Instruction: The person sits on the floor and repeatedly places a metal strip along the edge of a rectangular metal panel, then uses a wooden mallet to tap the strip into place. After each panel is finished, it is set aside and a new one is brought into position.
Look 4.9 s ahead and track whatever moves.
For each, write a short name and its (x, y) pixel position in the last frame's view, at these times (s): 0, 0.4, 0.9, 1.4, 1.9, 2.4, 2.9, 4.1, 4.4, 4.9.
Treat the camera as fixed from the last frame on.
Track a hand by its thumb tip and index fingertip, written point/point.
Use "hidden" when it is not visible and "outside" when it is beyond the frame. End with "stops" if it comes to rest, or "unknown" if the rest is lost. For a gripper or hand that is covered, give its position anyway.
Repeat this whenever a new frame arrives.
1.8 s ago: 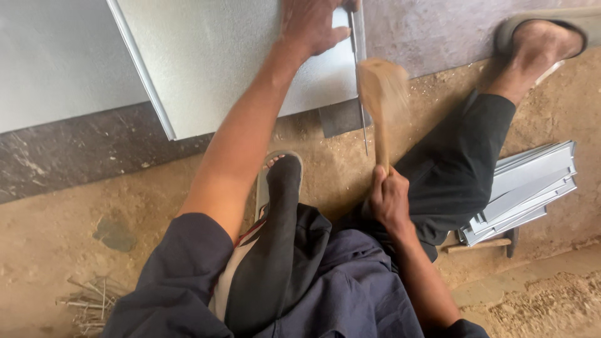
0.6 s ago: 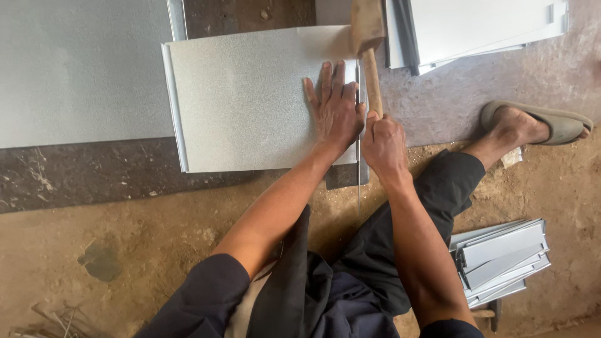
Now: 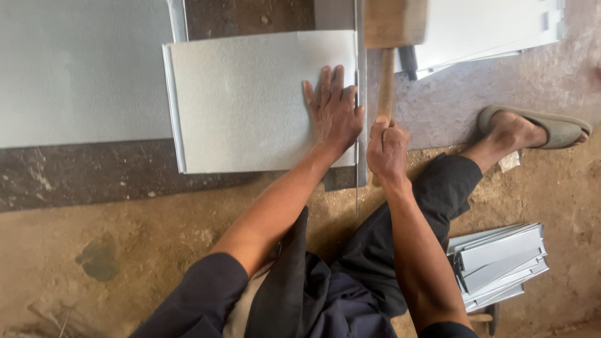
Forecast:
wooden mallet: (390, 45) (381, 43) (389, 86) (377, 105) (377, 140) (381, 94) (385, 84) (391, 100) (379, 79) (372, 116)
thin metal rod: (357, 99) (362, 99) (375, 108) stops
left hand: (360, 111)/(353, 94) (361, 111)/(353, 92) (343, 127)/(342, 68) (338, 126)/(342, 59) (339, 126)/(342, 58) (339, 124)/(342, 57) (340, 124)/(340, 55) (341, 124)/(340, 55) (341, 124)/(340, 54) (339, 144)/(337, 126)
right hand: (379, 115)/(375, 135) (377, 115)/(375, 137) (379, 154)/(373, 174) (373, 169)/(373, 189) (372, 195)/(369, 210) (375, 160)/(374, 185) (390, 147)/(377, 168) (377, 160)/(376, 183) (379, 149)/(377, 173) (368, 177)/(370, 194)

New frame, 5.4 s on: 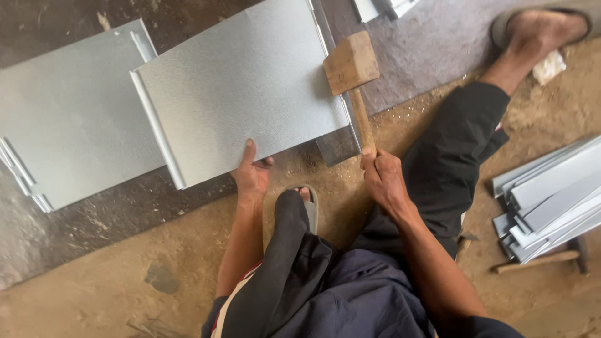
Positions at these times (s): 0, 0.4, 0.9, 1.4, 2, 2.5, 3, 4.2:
wooden mallet: (354, 84) (357, 125) (360, 145) (350, 140) (343, 91) (334, 106) (326, 71) (319, 13)
rectangular metal panel with folded edges: (242, 90) (175, 112) (236, 96) (210, 92) (204, 91) (204, 92) (224, 86) (231, 83)
thin metal rod: (312, 83) (332, 95) (345, 94) (351, 89) (349, 74) (337, 72) (324, 62) (308, 40)
left hand: (248, 144)/(244, 136) (287, 146)/(283, 137) (316, 131)/(315, 122) (306, 138)/(306, 129) (310, 135)/(307, 130) (306, 137)/(304, 133) (305, 140)/(304, 137) (310, 140)/(311, 133)
right hand: (366, 151)/(370, 170) (361, 186)/(361, 203) (368, 198)/(365, 202) (365, 198)/(363, 206) (353, 161)/(355, 177) (348, 172)/(351, 182) (343, 144)/(350, 165) (331, 91)/(334, 115)

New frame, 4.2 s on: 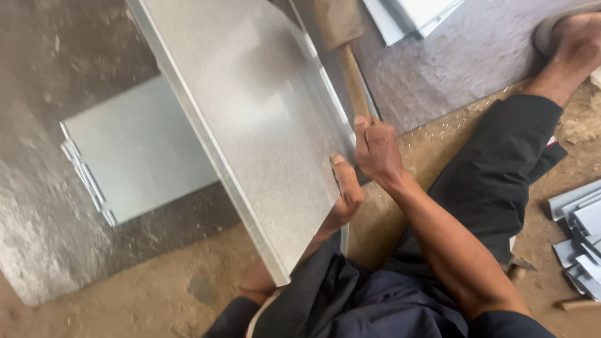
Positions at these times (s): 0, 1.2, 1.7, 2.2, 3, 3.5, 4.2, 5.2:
wooden mallet: (343, 42) (377, 95) (393, 122) (379, 81) (368, 50) (384, 104) (418, 148) (429, 124)
rectangular metal panel with folded edges: (258, 117) (210, 134) (274, 117) (271, 116) (271, 116) (271, 113) (271, 114) (291, 62)
thin metal rod: (324, 77) (332, 83) (347, 85) (347, 85) (347, 85) (347, 85) (347, 85) hidden
left hand: (334, 165)/(334, 159) (287, 183)/(282, 168) (312, 195)/(323, 198) (345, 116)/(316, 46) (350, 114)/(317, 45) (350, 115)/(318, 46) (348, 112)/(318, 51) (335, 150)/(362, 119)
right hand: (357, 114)/(362, 136) (395, 156)/(403, 177) (408, 184)/(413, 204) (392, 144)/(399, 165) (386, 120)/(395, 146) (402, 167)/(408, 189) (422, 202)/(421, 214) (428, 160)/(432, 162)

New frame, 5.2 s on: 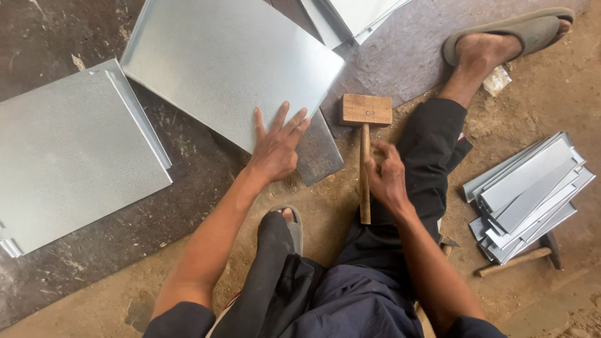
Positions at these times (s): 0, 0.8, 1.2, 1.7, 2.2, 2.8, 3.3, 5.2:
wooden mallet: (366, 124) (366, 124) (366, 124) (366, 124) (366, 124) (366, 124) (366, 124) (341, 160)
rectangular metal panel with folded edges: (233, 64) (266, 85) (197, 82) (166, 98) (227, 133) (227, 133) (227, 133) (218, 136)
thin metal rod: hidden (329, 188) (291, 180) (440, 200) (346, 149) (302, 133) (291, 97) (306, 106)
left hand: (283, 151)/(306, 120) (253, 162)/(254, 150) (189, 143)/(170, 131) (128, 153)/(127, 140) (139, 154)/(107, 144) (279, 111)/(281, 88) (280, 107)/(281, 76) (301, 99)/(296, 83)
right hand: (366, 157)/(370, 159) (322, 182)/(341, 194) (427, 204)/(443, 220) (521, 261)/(537, 285) (438, 202)/(445, 217) (330, 176)/(332, 166) (318, 188)/(321, 209) (357, 202)/(365, 215)

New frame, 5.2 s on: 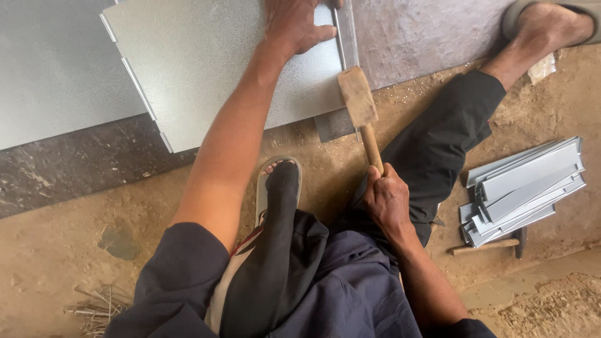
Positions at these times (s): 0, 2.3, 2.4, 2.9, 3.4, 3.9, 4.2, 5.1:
wooden mallet: (363, 119) (377, 100) (398, 89) outside outside outside outside outside
thin metal rod: (340, 45) (340, 37) (339, 23) (330, 2) outside (331, 10) outside outside
left hand: (334, 35)/(334, 13) (333, 32)/outside (333, 28)/outside (345, 49)/(332, 21) (344, 47)/(333, 20) (347, 47)/(335, 32) stops
right hand: (371, 168)/(375, 183) (380, 156)/(373, 174) (385, 146)/(376, 167) (358, 54)/(363, 78) (361, 30)/(369, 59) (366, 72)/(372, 98) (367, 60)/(373, 85) (373, 37)/(367, 73)

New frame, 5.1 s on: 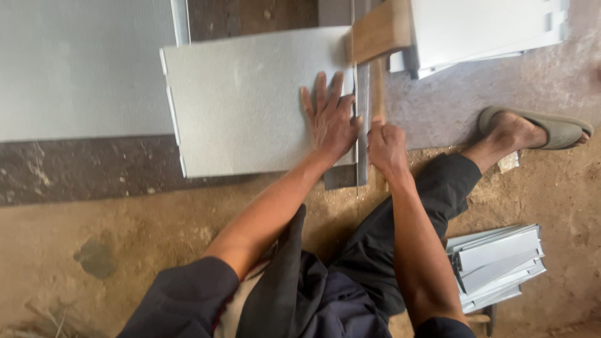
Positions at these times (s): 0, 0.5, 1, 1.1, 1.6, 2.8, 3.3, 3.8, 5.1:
wooden mallet: (379, 53) (387, 91) (376, 99) (384, 118) (380, 144) (389, 81) (380, 58) (382, 131) (365, 146)
left hand: (358, 121)/(351, 104) (350, 124)/(350, 86) (340, 125)/(340, 54) (342, 122)/(342, 52) (339, 123)/(342, 54) (341, 125)/(334, 51) (342, 124)/(335, 49) (342, 125)/(335, 51) (250, 149)/(265, 152)
right hand: (384, 118)/(374, 143) (382, 145)/(379, 165) (371, 166)/(373, 182) (375, 173)/(373, 179) (373, 193)/(370, 201) (377, 152)/(373, 174) (379, 126)/(375, 149) (380, 189)/(375, 206) (362, 200)/(364, 222)

